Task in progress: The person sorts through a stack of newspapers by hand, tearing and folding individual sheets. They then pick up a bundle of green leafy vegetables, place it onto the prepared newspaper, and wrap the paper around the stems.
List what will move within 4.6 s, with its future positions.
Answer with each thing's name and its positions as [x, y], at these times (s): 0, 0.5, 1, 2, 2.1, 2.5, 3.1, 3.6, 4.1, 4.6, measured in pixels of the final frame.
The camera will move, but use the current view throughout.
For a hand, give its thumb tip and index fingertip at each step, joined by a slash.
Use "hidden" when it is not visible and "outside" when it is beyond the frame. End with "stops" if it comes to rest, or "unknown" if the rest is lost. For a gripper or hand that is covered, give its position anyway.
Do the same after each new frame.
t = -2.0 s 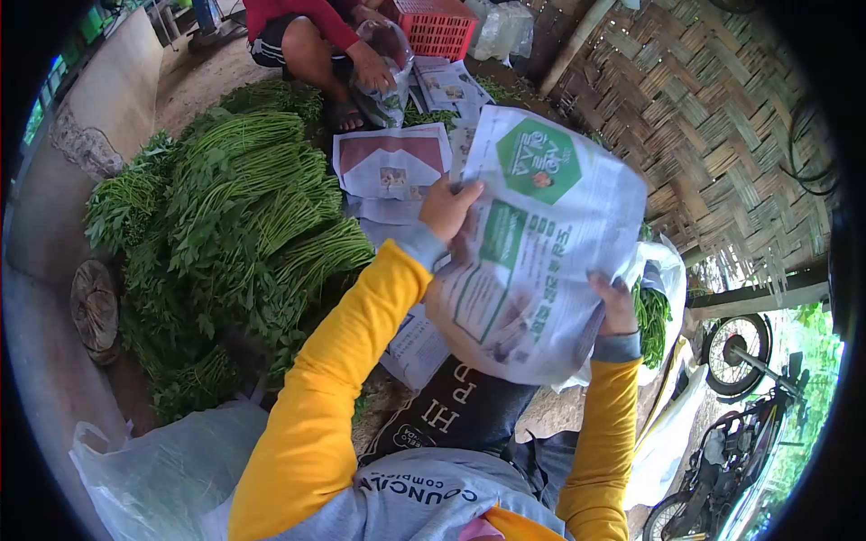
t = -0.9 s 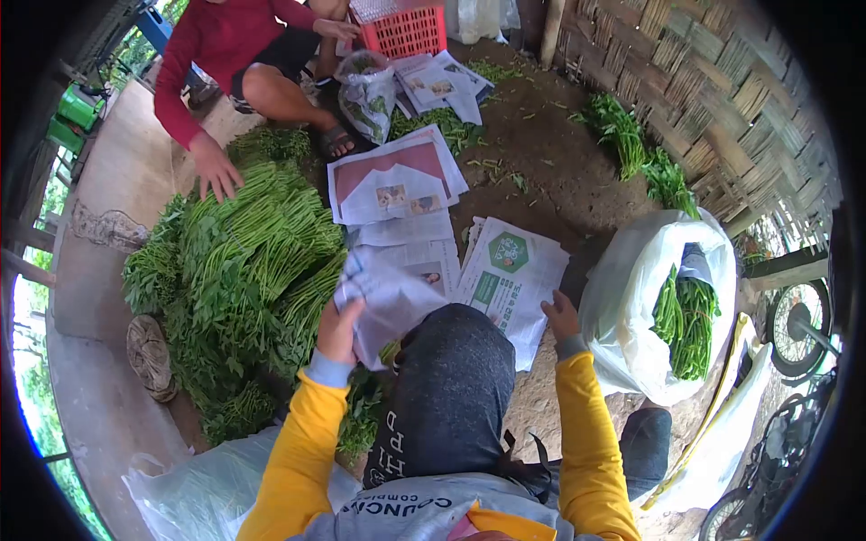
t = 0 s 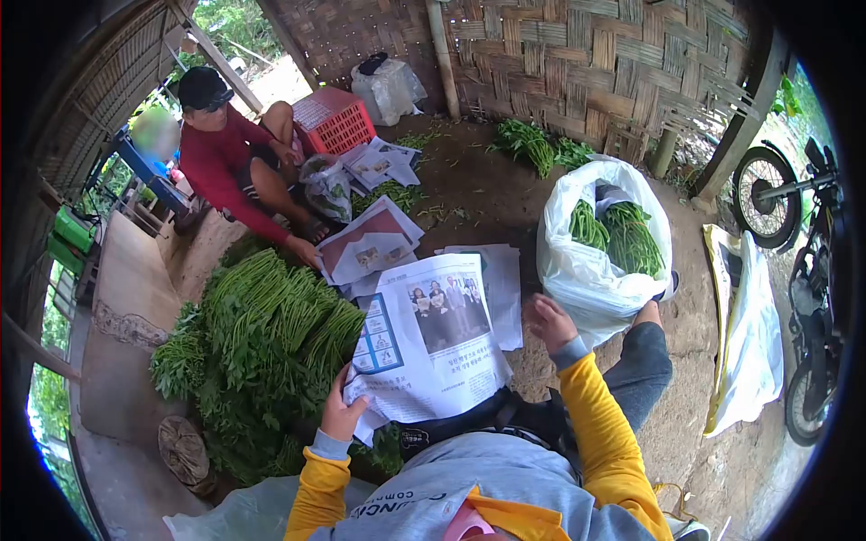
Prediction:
newspaper sheet with group photos: [426, 338] [448, 322] [506, 292] [522, 330] [519, 332] [462, 338] [457, 339] [469, 337] stops
left hand: [367, 399]/[352, 365] [365, 390]/[352, 356] [378, 385]/[366, 311] [434, 307]/[424, 301] [443, 314]/[430, 301] [447, 329]/[420, 309] [445, 332]/[416, 319] [441, 328]/[422, 319] stops
right hand: [539, 303]/[533, 296] [529, 329]/[523, 323] [631, 229]/[616, 213] [488, 318]/[481, 296] [454, 323]/[446, 299] [444, 307]/[433, 300] [437, 313]/[426, 305] [441, 313]/[435, 307] stops

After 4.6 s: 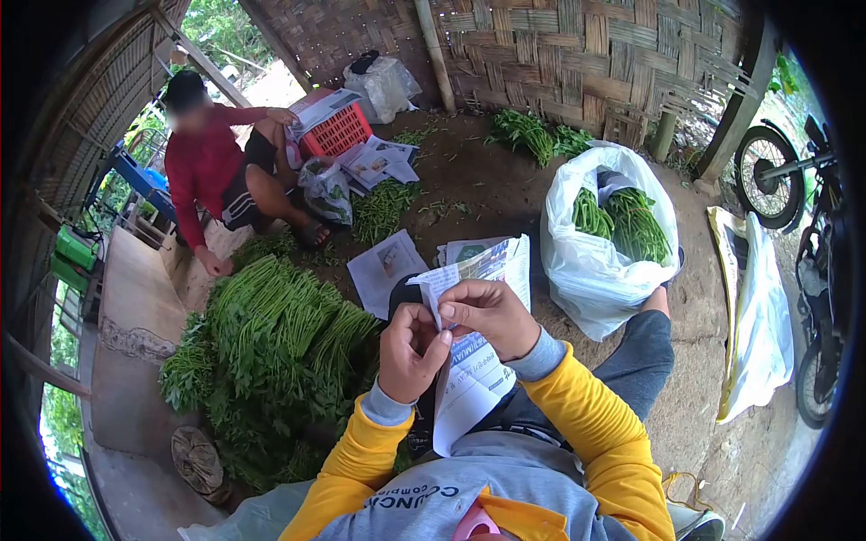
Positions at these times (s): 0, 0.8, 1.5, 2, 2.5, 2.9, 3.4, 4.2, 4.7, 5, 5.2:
newspaper sheet with group photos: [470, 348] [453, 343] [456, 343] [444, 354] [447, 356] [450, 358] [450, 360] [447, 360] stops
left hand: [446, 331]/[430, 325] [420, 314]/[404, 305] [423, 318]/[407, 301] [398, 297]/[398, 297] [400, 302]/[399, 302] [399, 308]/[399, 309] [401, 310]/[407, 301] [412, 328]/[408, 304] [407, 333]/[400, 309] [407, 333]/[400, 310] [400, 328]/[398, 312]
right hand: [445, 307]/[439, 307] [421, 303]/[413, 297] [420, 303]/[417, 297] [416, 312]/[416, 299] [418, 305]/[417, 278] [418, 311]/[413, 291] [421, 311]/[416, 293] [416, 316]/[418, 301] [406, 319]/[413, 307] stops

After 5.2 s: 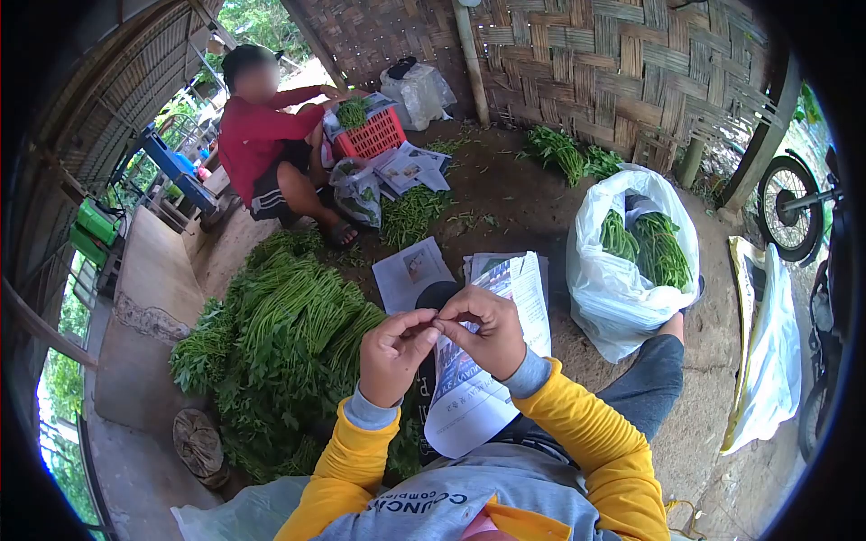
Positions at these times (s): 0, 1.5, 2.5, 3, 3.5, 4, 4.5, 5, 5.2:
newspaper sheet with group photos: [472, 371] [398, 354] [464, 342] [461, 337] [470, 345] [473, 337] [386, 286] [378, 273] [388, 296]
newspaper sheet with blue building photo: hidden [563, 316] [536, 311] [546, 321] [564, 343] [560, 351] [585, 304] [495, 279] [494, 293]
left hand: [433, 332]/[433, 316] [275, 324]/[274, 325] [481, 259]/[479, 263] [467, 274]/[455, 271] [484, 301]/[473, 292] [486, 285]/[480, 283] [337, 221]/[331, 234] [351, 227]/[364, 233] [363, 242]/[372, 250]
right hand: [440, 325]/[446, 317] [504, 259]/[500, 222] [495, 269]/[497, 255] [559, 293]/[561, 280] [582, 302]/[588, 288] [537, 292]/[544, 279] [633, 243]/[632, 246] [509, 243]/[516, 244] [517, 251]/[525, 255]

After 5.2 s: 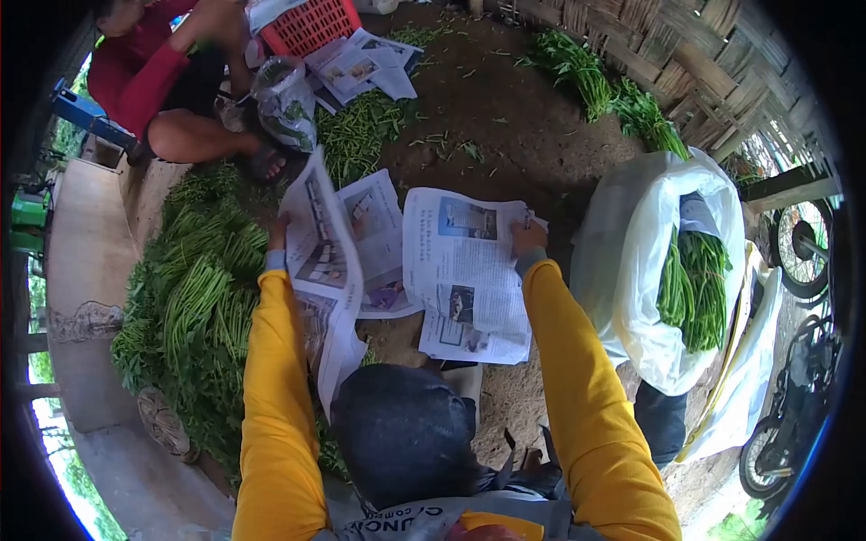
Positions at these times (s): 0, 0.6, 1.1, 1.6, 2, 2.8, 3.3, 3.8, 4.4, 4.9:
newspaper sheet with group photos: [322, 270] [425, 245] [467, 258] [463, 285] stops
newspaper sheet with blue building photo: [468, 264] [531, 243] stops
bundle of leafy green vegetables: hidden hidden [328, 414] [326, 425] [331, 428] outside outside outside [375, 530] [361, 514]
left hand: [278, 205]/[294, 209] [376, 188]/[361, 197] [409, 392]/[401, 373] [357, 409]/[318, 372] [356, 420]/[322, 385] outside outside outside [377, 536]/[331, 488] [359, 523]/[302, 513]
right hand: [510, 220]/[519, 222] [476, 281]/[486, 266] [529, 300]/[543, 280] [514, 374]/[527, 346] [539, 391]/[536, 371] [565, 497]/[502, 442] outside/[473, 498] outside [391, 526]/[340, 509] [377, 519]/[341, 481]

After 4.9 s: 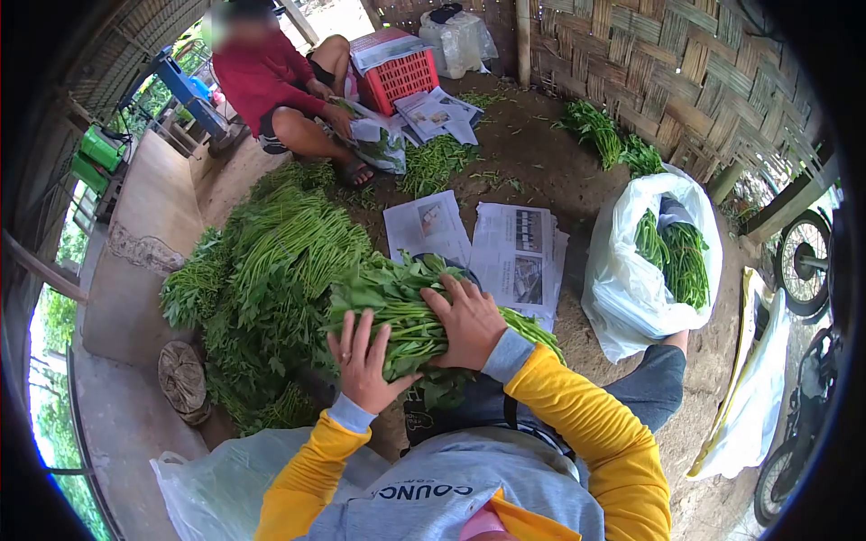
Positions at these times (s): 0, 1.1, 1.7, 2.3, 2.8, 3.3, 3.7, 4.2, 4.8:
newspaper sheet with group photos: [513, 257] [513, 257] [513, 257] [468, 279] [474, 245] [479, 250] [479, 250] [485, 247] [487, 245]
bundle of leafy green vegetables: [433, 325] [489, 264] [532, 204] [504, 227] [500, 265] [495, 258] [499, 263] [504, 270] [507, 271]
left hand: [414, 374]/[382, 323] [466, 248]/[464, 225] [468, 302]/[470, 314] [449, 292]/[450, 301] [446, 310]/[446, 312] [446, 311]/[448, 315] [450, 301]/[453, 307] [452, 282]/[456, 284] [489, 282]/[479, 260]
right hand: [436, 357]/[429, 287] [515, 290]/[513, 246] [557, 221]/[559, 201] [531, 243]/[530, 216] [524, 276]/[521, 249] [520, 270]/[511, 243] [519, 267]/[510, 241] [485, 313]/[491, 272] [498, 290]/[489, 272]

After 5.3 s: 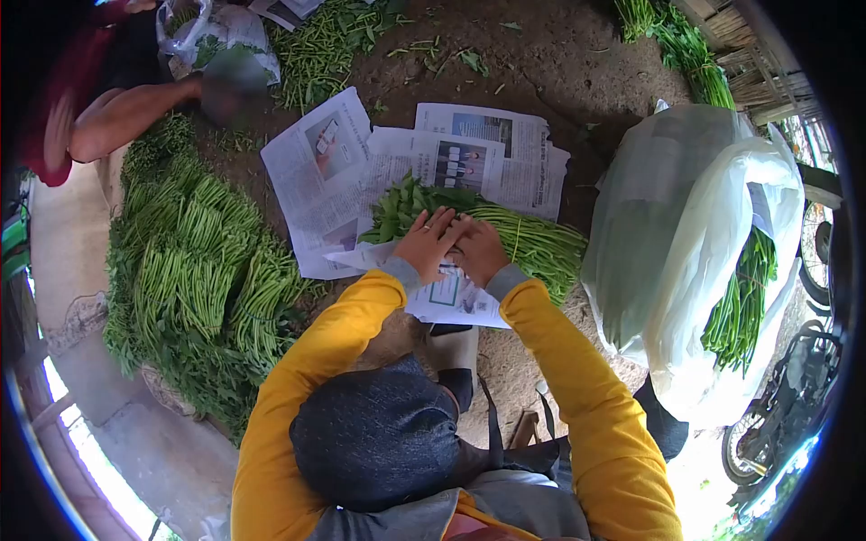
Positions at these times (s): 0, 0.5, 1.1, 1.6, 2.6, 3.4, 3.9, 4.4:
newspaper sheet with group photos: [430, 196] [423, 190] [422, 190] [421, 185] [423, 175] [419, 181] [400, 158] [450, 365]
bundle of leafy green vegetables: [480, 239] [484, 236] [494, 233] [515, 218] [515, 179] [516, 187] [483, 188] [454, 486]
left hand: [446, 272]/[463, 219] [447, 257]/[460, 194] [447, 254]/[460, 177] [443, 243]/[454, 170] [444, 212]/[454, 144] [443, 216]/[447, 147] [432, 219]/[407, 169] [328, 519]/[180, 488]
right hand: [448, 259]/[448, 233] [460, 281]/[452, 250] [460, 241]/[456, 212] [460, 229]/[459, 186] [462, 201]/[461, 158] [456, 213]/[456, 156] [454, 205]/[456, 146] [478, 425]/[560, 387]

